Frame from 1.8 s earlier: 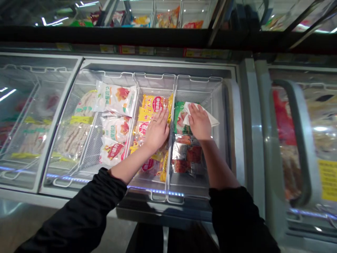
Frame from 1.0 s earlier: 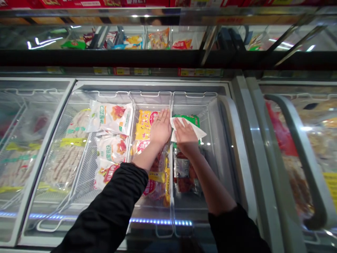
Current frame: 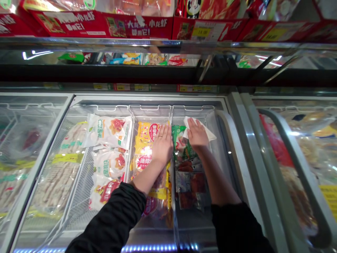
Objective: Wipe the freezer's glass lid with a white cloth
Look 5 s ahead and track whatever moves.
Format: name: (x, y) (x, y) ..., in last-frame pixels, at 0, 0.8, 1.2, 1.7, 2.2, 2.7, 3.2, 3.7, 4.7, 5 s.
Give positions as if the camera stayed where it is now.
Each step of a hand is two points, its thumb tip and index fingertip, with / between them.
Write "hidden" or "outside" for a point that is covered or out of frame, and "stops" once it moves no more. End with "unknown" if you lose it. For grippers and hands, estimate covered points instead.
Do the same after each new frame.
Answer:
white cloth: (198, 130) (187, 130) (187, 119) (192, 114) (190, 109) (195, 111) (201, 118) (201, 127) (196, 115) (199, 112)
left hand: (169, 138)/(171, 126) (169, 138)/(172, 126) (168, 137)/(172, 126) (170, 122)/(172, 112) stops
right hand: (188, 130)/(187, 119) (179, 130)/(175, 120) (178, 119)/(176, 109) (183, 113)/(182, 105) (182, 107)/(181, 100) (186, 111)/(185, 103) (193, 117)/(190, 108) (192, 130)/(187, 120) (188, 117)/(182, 108) (191, 113)/(188, 104)

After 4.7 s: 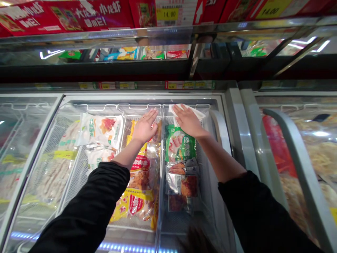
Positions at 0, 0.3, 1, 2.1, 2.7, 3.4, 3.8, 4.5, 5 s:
white cloth: (186, 115) (190, 112) (186, 119) (190, 133) (190, 146) (186, 164) (181, 168) (176, 173) (177, 180)
left hand: (155, 123)/(159, 112) (155, 123)/(159, 111) (155, 122)/(159, 111) (156, 122)/(161, 110) (158, 122)/(163, 109) (160, 147)/(162, 133) (155, 168)/(161, 153) stops
right hand: (177, 117)/(172, 107) (180, 113)/(178, 102) (175, 122)/(171, 108) (178, 132)/(176, 118) (179, 147)/(175, 132) (177, 166)/(170, 152) (171, 171)/(166, 156) (164, 177)/(157, 162) (167, 183)/(162, 167)

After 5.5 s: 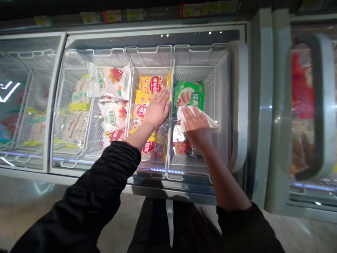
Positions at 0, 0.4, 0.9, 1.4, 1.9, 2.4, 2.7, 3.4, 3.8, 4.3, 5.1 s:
white cloth: (195, 119) (187, 139) (186, 130) (185, 128) (187, 127) (193, 129) (181, 142) (197, 143) (189, 149) (188, 150) (190, 156)
left hand: (167, 103)/(173, 90) (167, 103)/(173, 90) (167, 102)/(172, 90) (169, 101)/(172, 90) (168, 102)/(173, 89) (166, 103)/(173, 90) (166, 103)/(172, 90) (167, 103)/(173, 91) (168, 102)/(174, 89) (168, 107)/(171, 93) (161, 148)/(164, 133)
right hand: (185, 122)/(181, 108) (180, 145)/(171, 134) (178, 135)/(169, 123) (177, 134)/(168, 120) (176, 130)/(169, 115) (181, 132)/(177, 117) (173, 148)/(165, 137) (186, 145)/(181, 132) (179, 153)/(172, 140) (179, 153)/(174, 139) (179, 158)/(175, 143)

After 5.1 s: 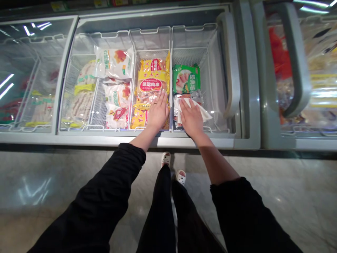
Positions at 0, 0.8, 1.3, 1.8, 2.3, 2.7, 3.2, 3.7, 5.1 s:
white cloth: (192, 110) (191, 120) (188, 125) (189, 136) (192, 144) (194, 144) (197, 146) (202, 146) (200, 142)
left hand: (165, 107)/(168, 93) (165, 107)/(169, 92) (165, 107)/(168, 93) (165, 107)/(167, 94) (168, 127)/(173, 114) (172, 126)/(172, 113) (173, 128)/(176, 113) (172, 128)/(176, 113) (198, 147)/(203, 137)
right hand: (182, 114)/(178, 101) (188, 124)/(174, 117) (186, 131)/(171, 125) (184, 141)/(170, 134) (184, 146)/(176, 135) (184, 147)/(179, 135) (187, 152)/(183, 138) (188, 148)/(185, 133) (221, 130)/(217, 115)

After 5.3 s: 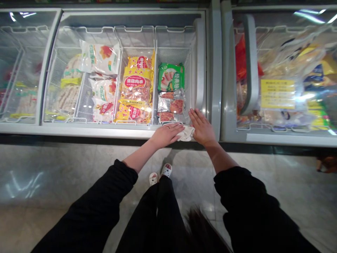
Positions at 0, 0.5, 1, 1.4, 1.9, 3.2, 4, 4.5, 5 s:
white cloth: (181, 133) (182, 123) (170, 116) (163, 111) (162, 104) (170, 104) (168, 97) (166, 94) (163, 87)
left hand: (179, 136)/(184, 128) (177, 127)/(181, 118) (167, 121)/(171, 110) (164, 120)/(169, 110) (164, 114)/(167, 103) (174, 113)/(174, 101) (172, 106)/(173, 94) (171, 104)/(170, 92) (169, 95)/(167, 84)
right hand: (191, 125)/(187, 112) (188, 127)/(183, 116) (185, 125)/(180, 114) (181, 123)/(177, 111) (183, 123)/(178, 111) (184, 124)/(181, 109) (187, 123)/(184, 106) (186, 120)/(184, 105) (188, 82)/(183, 66)

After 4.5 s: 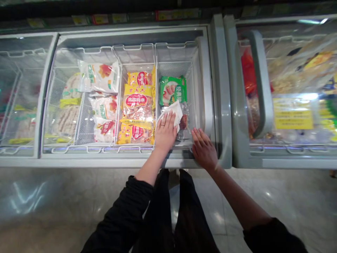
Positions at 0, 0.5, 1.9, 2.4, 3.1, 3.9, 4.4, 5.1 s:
white cloth: (171, 117) (167, 109) (169, 95) (166, 90) (162, 87) (173, 79) (173, 75) (169, 67)
left hand: (176, 127)/(175, 114) (174, 118)/(171, 106) (174, 103)/(173, 92) (172, 98)/(172, 87) (168, 96)/(167, 85) (177, 86)/(178, 77) (177, 83)/(178, 73) (175, 73)/(174, 63)
right hand: (194, 145)/(191, 130) (193, 104)/(188, 89) (192, 102)/(186, 90) (193, 98)/(191, 81) (190, 85)/(185, 71) (191, 86)/(184, 70) (190, 86)/(185, 71) (190, 83)/(190, 62)

